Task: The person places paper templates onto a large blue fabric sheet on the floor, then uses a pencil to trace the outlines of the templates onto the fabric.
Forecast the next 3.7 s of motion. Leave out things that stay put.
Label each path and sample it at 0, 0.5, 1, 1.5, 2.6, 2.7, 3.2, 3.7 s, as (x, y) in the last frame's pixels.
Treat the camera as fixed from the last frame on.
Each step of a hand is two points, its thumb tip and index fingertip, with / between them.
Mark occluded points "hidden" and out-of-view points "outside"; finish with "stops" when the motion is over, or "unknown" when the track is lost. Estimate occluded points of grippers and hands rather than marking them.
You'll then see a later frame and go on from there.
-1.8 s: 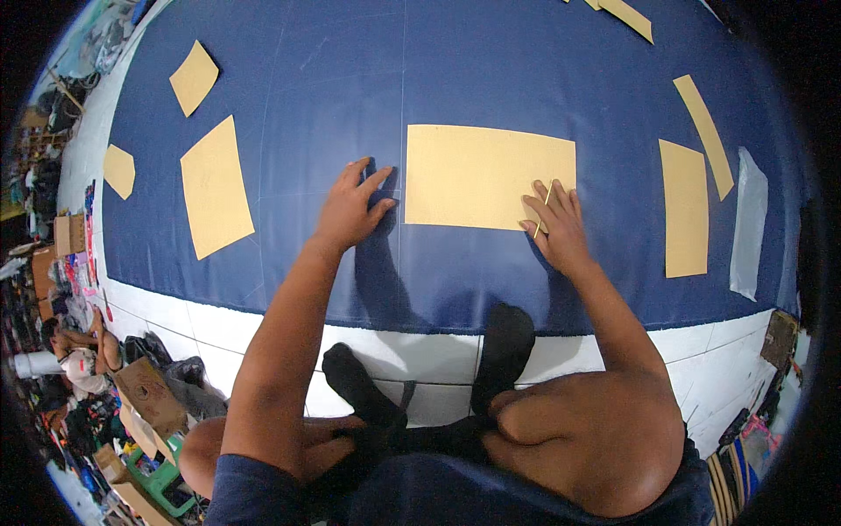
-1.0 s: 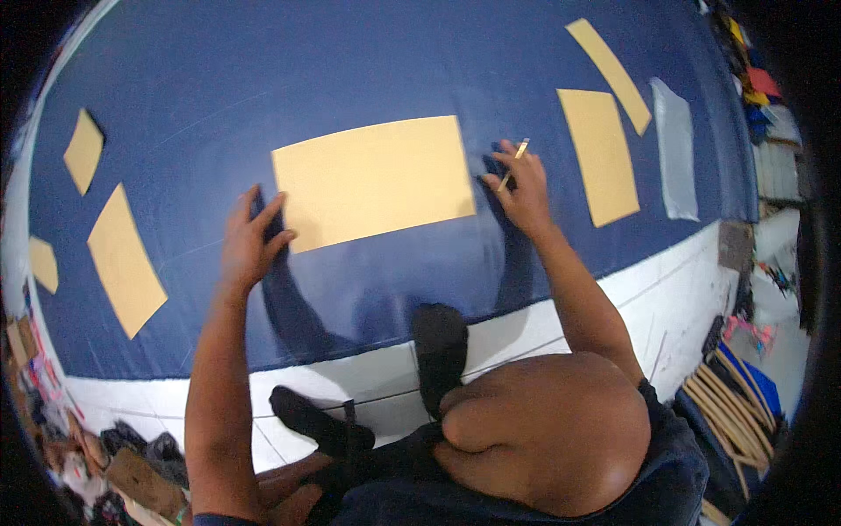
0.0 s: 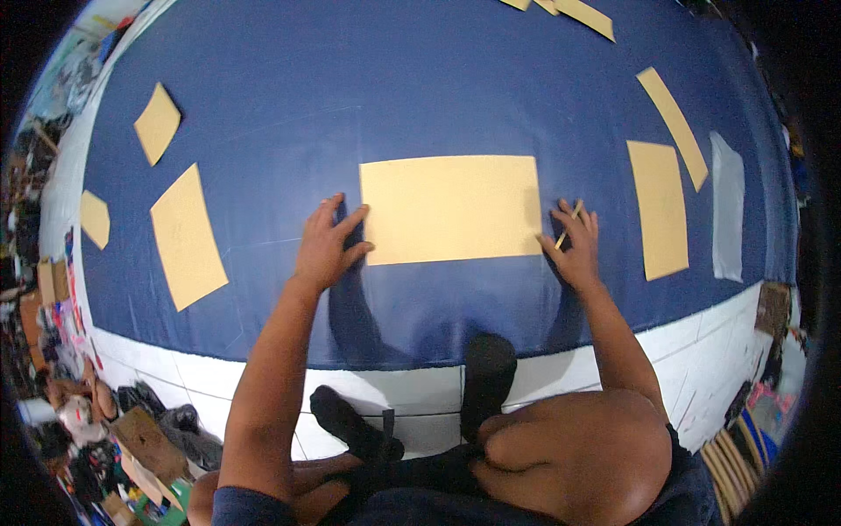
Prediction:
thin yellow pencil: (569, 225) (569, 222) (563, 221) (564, 222) (571, 222) (564, 219) (569, 217) (399, 156)
left hand: (368, 247)/(363, 208) (365, 247)/(362, 206) (362, 248)/(382, 203) (362, 248)/(383, 204) (368, 241)/(388, 200) (363, 246)/(385, 201) (424, 242)/(414, 181) (429, 246)/(413, 190)
right hand: (541, 239)/(555, 213) (543, 236)/(555, 210) (537, 237)/(550, 210) (538, 237)/(550, 209) (544, 238)/(557, 211) (537, 236)/(551, 210) (547, 228)/(555, 207) (384, 159)/(382, 156)

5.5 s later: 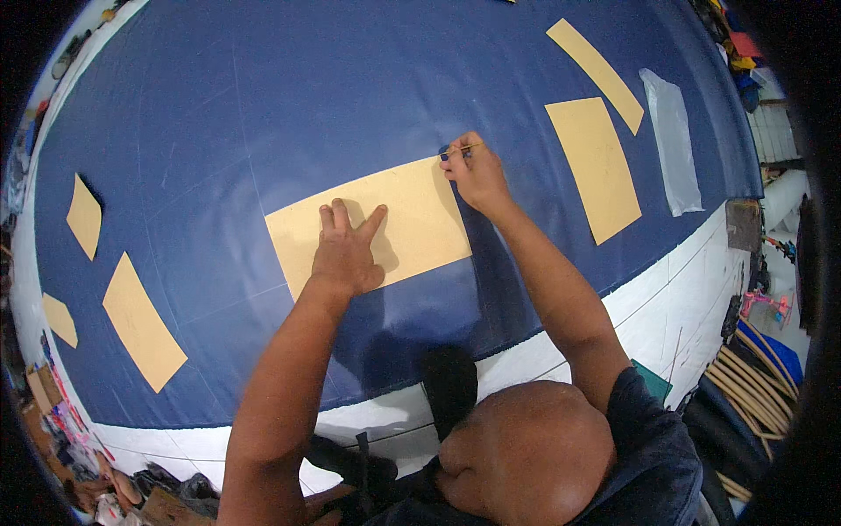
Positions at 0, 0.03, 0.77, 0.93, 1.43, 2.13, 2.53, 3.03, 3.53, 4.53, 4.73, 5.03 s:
large rectangular yellow paper template: (368, 225) (368, 225) (367, 229) (367, 232) (369, 227) (370, 226) (361, 229) (338, 139) (340, 140) (349, 133) (342, 135) (338, 139)
thin yellow pencil: (461, 150) (462, 150) (448, 156) (451, 165) (479, 251) (484, 235) (501, 223) (485, 138) (466, 125) (444, 117) (465, 109) (462, 121)
left hand: (376, 259)/(376, 209) (383, 259)/(376, 207) (415, 253)/(423, 196) (412, 253)/(448, 203) (410, 236)/(447, 207) (412, 258)/(444, 206) (372, 274)/(360, 239) (346, 177)/(327, 151) (350, 178)/(330, 149) (358, 189)/(360, 158) (326, 188)/(331, 163) (336, 182)/(321, 163)
right hand: (452, 149)/(452, 150) (451, 149)/(452, 150) (447, 160)/(449, 154) (449, 171)/(451, 167) (475, 254)/(478, 247) (480, 235)/(477, 232) (487, 224)/(484, 215) (459, 149)/(469, 134) (433, 146)/(449, 107) (428, 131)/(429, 119) (445, 120)/(447, 106) (435, 142)/(442, 115)

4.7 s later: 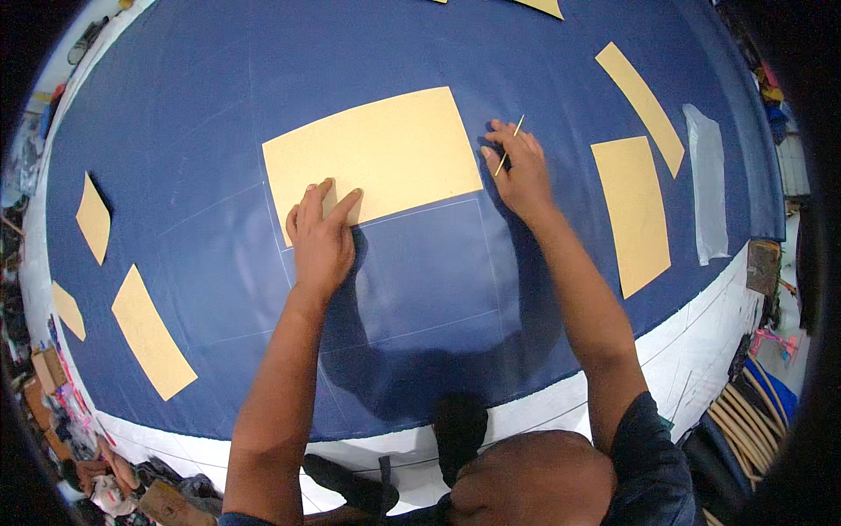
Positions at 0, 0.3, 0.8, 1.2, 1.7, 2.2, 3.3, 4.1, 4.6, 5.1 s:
thin yellow pencil: (509, 145) (505, 158) (507, 158) (510, 160) (519, 157) (520, 158) hidden (518, 156) (520, 159) (516, 151)
left hand: (351, 220)/(358, 194) (362, 215)/(348, 192) (363, 221)/(346, 195) (366, 219)/(342, 192) (377, 216)/(353, 191) (376, 216)/(352, 190) (368, 220)/(345, 194) (378, 216)/(354, 190) (381, 216)/(357, 190) (375, 216)/(342, 163)
right hand: (486, 154)/(489, 138) (473, 179)/(484, 148) (472, 185)/(484, 150) (478, 183)/(487, 149) (487, 179)/(495, 147) (487, 181)/(497, 149) unknown

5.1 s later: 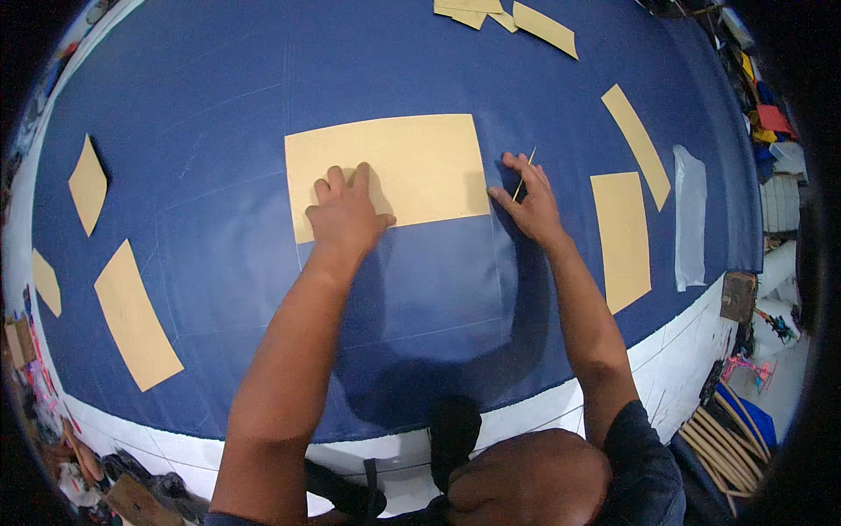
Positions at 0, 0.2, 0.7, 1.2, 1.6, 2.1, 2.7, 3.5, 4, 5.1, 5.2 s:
thin yellow pencil: (523, 175) (531, 130) (306, 118) (302, 123) (408, 110) (480, 109) (491, 112) (471, 123) (492, 197) (473, 112) (478, 115)
left hand: (387, 222)/(361, 166) (385, 225)/(357, 166) (380, 216)/(357, 171) (382, 207)/(357, 171) (389, 227)/(360, 160) (382, 224)/(392, 153) (394, 197)/(430, 152) (443, 200)/(457, 145) stops
right hand: (497, 185)/(512, 158) (509, 130)/(515, 110) (294, 124)/(296, 126) (294, 130)/(297, 129) (394, 114)/(397, 112) (467, 111)/(469, 114) (480, 108)/(480, 113) (473, 132)/(474, 128) (487, 209)/(489, 207) (470, 124)/(472, 122) (482, 117)/(481, 111)

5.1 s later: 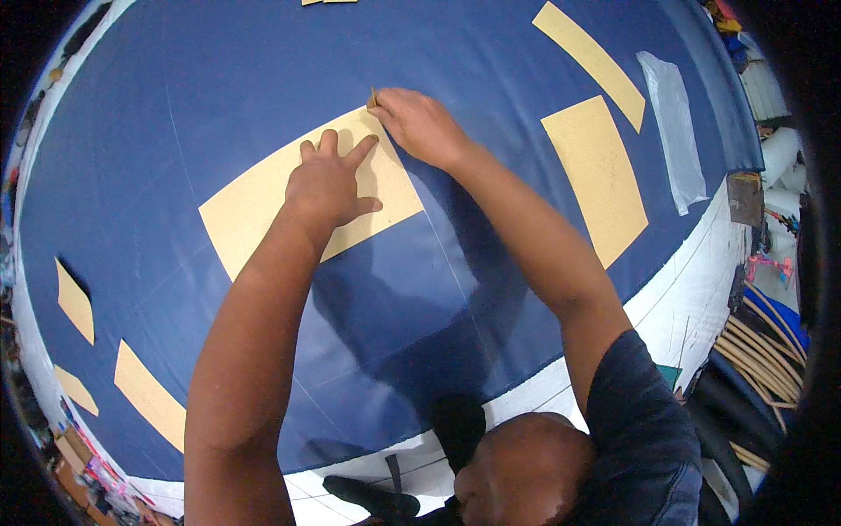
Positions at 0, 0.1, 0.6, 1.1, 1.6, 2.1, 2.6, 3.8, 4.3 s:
large rectangular yellow paper template: (311, 191) (310, 191) (290, 179) (265, 116) (263, 122) (263, 122) (263, 122) (263, 122) (261, 113)
thin yellow pencil: (373, 97) (380, 98) (443, 131) (436, 136) (443, 134) (404, 102) (314, 15) outside outside
left hand: (371, 208)/(370, 139) (371, 209)/(370, 139) (329, 195)/(300, 155) (233, 169)/(209, 134) (184, 440)/(164, 420) (212, 287)/(190, 296) (223, 303)/(198, 311) (199, 245)/(183, 223) (266, 174)/(243, 154)
right hand: (372, 113)/(378, 107) (383, 100)/(383, 92) (435, 133)/(432, 120) (430, 136)/(429, 124) (427, 137)/(429, 125) (395, 107)/(392, 96) (303, 25)/(302, 7) outside outside

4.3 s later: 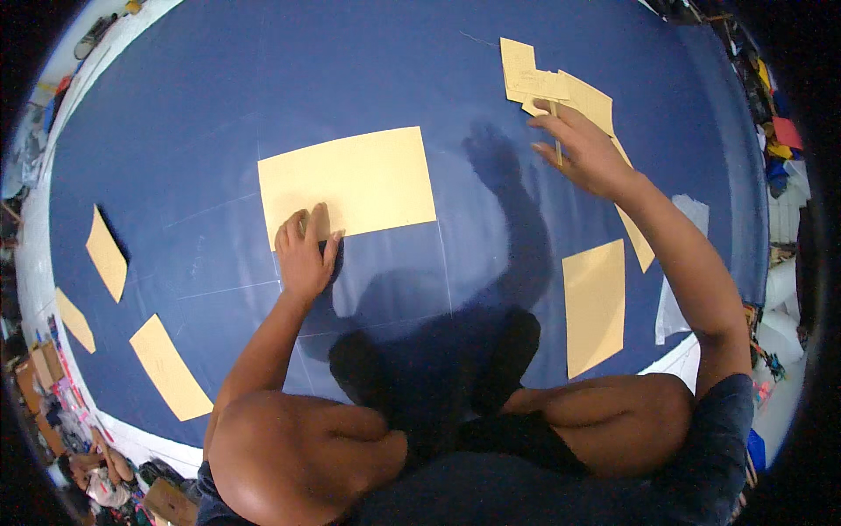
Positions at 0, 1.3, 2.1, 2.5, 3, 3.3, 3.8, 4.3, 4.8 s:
thin yellow pencil: (556, 133) (472, 186) (478, 184) (479, 184) (469, 190) (472, 185) (468, 186) (469, 185) (489, 176)
left hand: (337, 236)/(320, 210) (346, 229)/(325, 202) (352, 228)/(328, 201) (353, 228)/(328, 201) (349, 229)/(323, 202) (347, 229)/(323, 201) (345, 230)/(320, 203) (345, 229)/(319, 200) (352, 230)/(314, 172)
right hand: (537, 149)/(535, 125) (437, 199)/(457, 173) (445, 195)/(463, 172) (447, 195)/(464, 171) (442, 197)/(457, 173) (436, 197)/(458, 173) (433, 199)/(454, 174) (434, 199)/(455, 173) (463, 175)/(472, 159)

